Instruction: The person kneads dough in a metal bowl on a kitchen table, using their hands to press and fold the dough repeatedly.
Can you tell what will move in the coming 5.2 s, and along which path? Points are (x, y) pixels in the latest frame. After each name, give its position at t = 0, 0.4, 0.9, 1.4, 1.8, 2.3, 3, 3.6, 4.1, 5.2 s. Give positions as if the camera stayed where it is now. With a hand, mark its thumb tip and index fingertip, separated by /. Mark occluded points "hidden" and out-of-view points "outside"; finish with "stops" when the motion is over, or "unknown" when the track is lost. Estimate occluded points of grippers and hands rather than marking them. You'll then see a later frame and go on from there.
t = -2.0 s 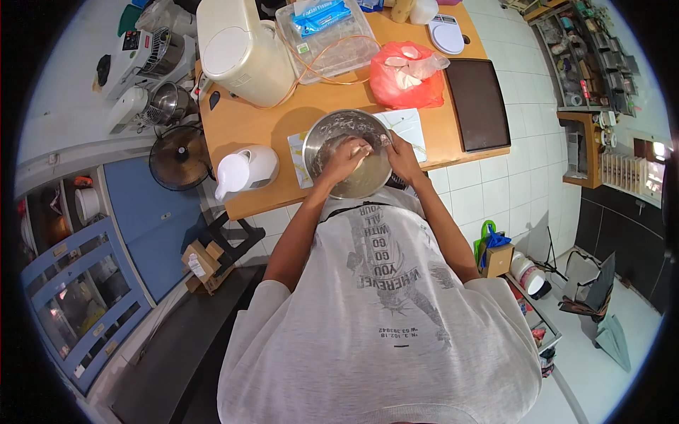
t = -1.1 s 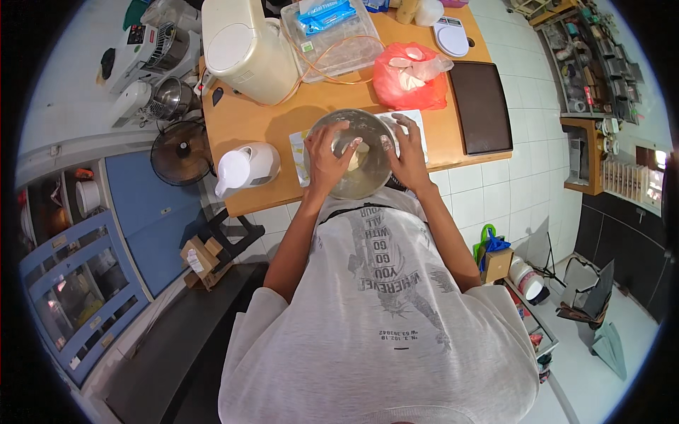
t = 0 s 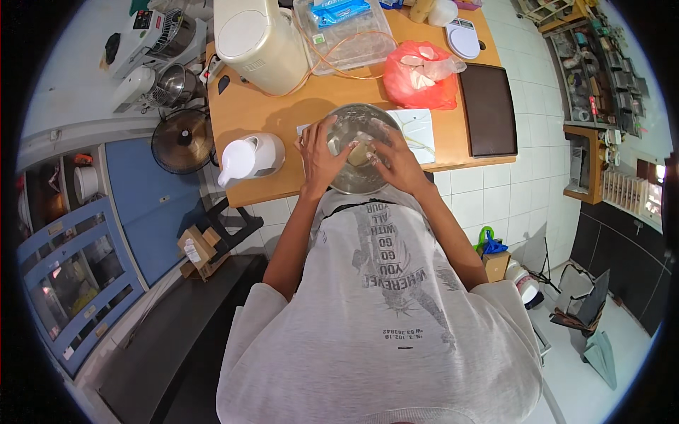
left hand: (352, 145)/(334, 118) (354, 143)/(341, 116) (375, 149)/(376, 133) (366, 139)/(375, 144) (369, 138)/(380, 138) (363, 142)/(372, 141) (363, 147)/(374, 142) (345, 137)/(347, 134) (352, 150)/(349, 138) (333, 143)/(334, 133)
right hand: (374, 160)/(369, 141) (370, 159)/(363, 140) (380, 140)/(390, 114) (372, 144)/(378, 116) (372, 139)/(383, 112) (369, 142)/(376, 116) (372, 146)/(378, 124) (369, 170)/(366, 147) (366, 171)/(360, 145) (349, 150)/(343, 146)

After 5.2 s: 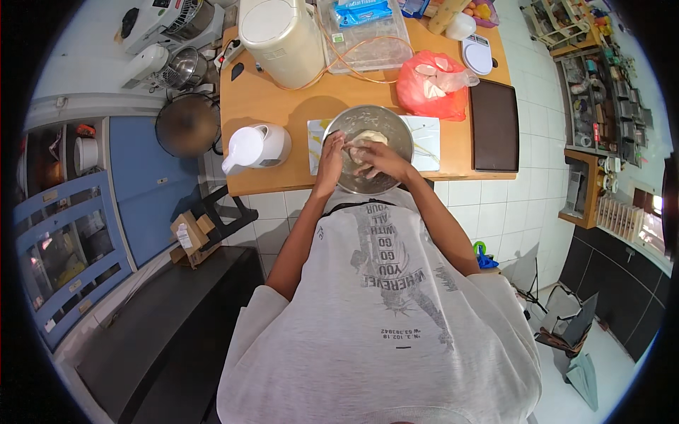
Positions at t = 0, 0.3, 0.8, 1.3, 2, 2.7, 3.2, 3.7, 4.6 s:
stainless steel mixing bowl: (368, 149) (369, 148) (369, 150) (370, 148) (368, 149) (376, 149) (383, 153) stops
lump of pale dough: (368, 144) (370, 145) (371, 145) (372, 143) (371, 141) (372, 148) (370, 149) (367, 151) (379, 155)
left hand: (342, 141)/(344, 132) (344, 137)/(350, 136) (360, 142)/(358, 130) (363, 150)/(363, 146) (349, 140)/(353, 131) (355, 144)/(359, 138) (365, 154)/(360, 141) (370, 151)/(361, 140) (352, 120)/(346, 106)
right hand: (358, 149)/(351, 145) (365, 169)/(361, 146) (366, 174)/(360, 156) (369, 178)/(363, 171) (370, 175)/(365, 162) (380, 141)/(379, 131) (379, 165)/(374, 138) (373, 166)/(370, 154) (369, 164)/(364, 149)

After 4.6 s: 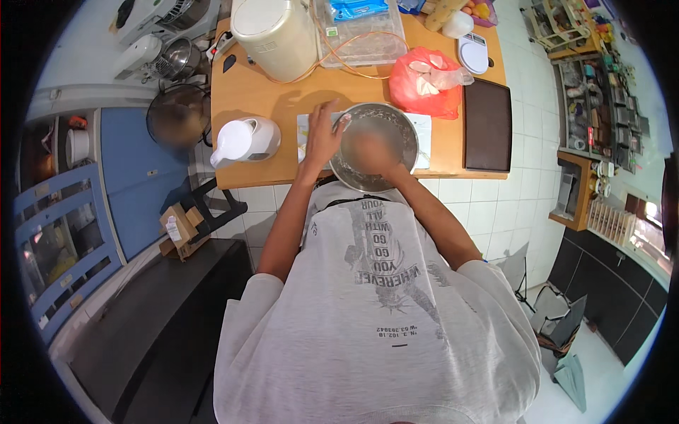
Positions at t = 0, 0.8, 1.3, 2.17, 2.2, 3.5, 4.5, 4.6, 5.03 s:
stainless steel mixing bowl: (373, 147) (373, 132) stops
lump of pale dough: (368, 152) (366, 139) (357, 145) (364, 135) (362, 135) (361, 130) (369, 132) (365, 133) (359, 123)
left hand: (342, 115)/(336, 101) (335, 118)/(333, 109) (334, 123)/(333, 120) stops
right hand: (358, 160)/(353, 145) (374, 171)/(365, 144) (357, 152)/(352, 146) (368, 159)/(360, 142) (367, 158)/(360, 144) (374, 158)/(367, 143) (385, 149)/(378, 122) (376, 147)/(368, 121) (354, 124)/(360, 118)

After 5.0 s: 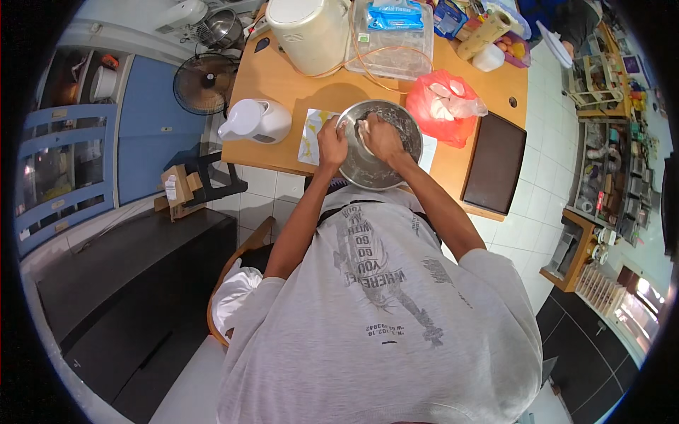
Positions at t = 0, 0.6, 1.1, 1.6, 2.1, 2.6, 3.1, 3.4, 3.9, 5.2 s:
lump of pale dough: (367, 131) (359, 144) (359, 150) (380, 141) (362, 156) (379, 155) (383, 161) (376, 156) stops
right hand: (362, 131)/(369, 126) (357, 159)/(359, 147) (362, 162)/(355, 147) (387, 160)/(383, 133) (364, 169)/(358, 158) (383, 166)/(375, 145) (380, 162)/(385, 141) (368, 159)/(376, 148) (364, 167)/(367, 143) (376, 162)/(374, 138)

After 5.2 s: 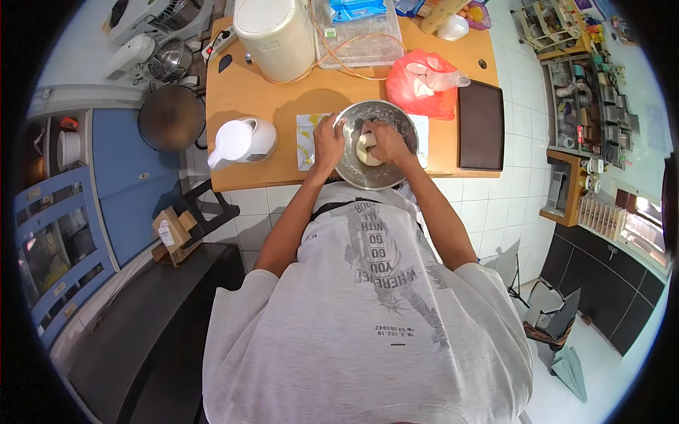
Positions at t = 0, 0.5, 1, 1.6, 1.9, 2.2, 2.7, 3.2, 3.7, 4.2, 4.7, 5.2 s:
lump of pale dough: (368, 149) (370, 160) (369, 168) (365, 157) (366, 162) (363, 160) (365, 158) (363, 157) (369, 173) (365, 168) (367, 148) (358, 152)
right hand: (374, 151)/(366, 129) (369, 155)/(373, 144) (365, 173)/(369, 158) (365, 162)/(360, 134) (373, 166)/(366, 139) (364, 163)/(361, 145) (371, 168)/(368, 137) (368, 166)/(361, 139) (357, 157)/(366, 153) (354, 164)/(362, 158) (366, 157)/(373, 131) (347, 148)/(354, 145)

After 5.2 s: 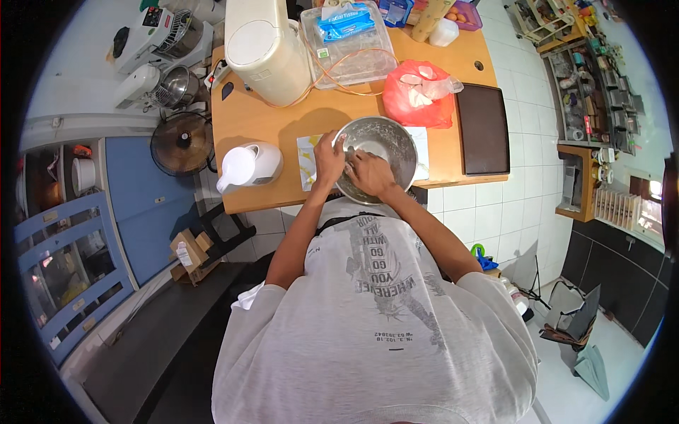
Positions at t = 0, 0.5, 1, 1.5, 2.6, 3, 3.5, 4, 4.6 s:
right hand: (347, 165)/(355, 162) (348, 145)/(356, 149) (352, 163)/(359, 159) (357, 128)/(360, 143) (350, 162)/(359, 161) (354, 134)/(360, 144) (370, 161)/(372, 144) (359, 149)/(368, 148) (353, 154)/(359, 150)

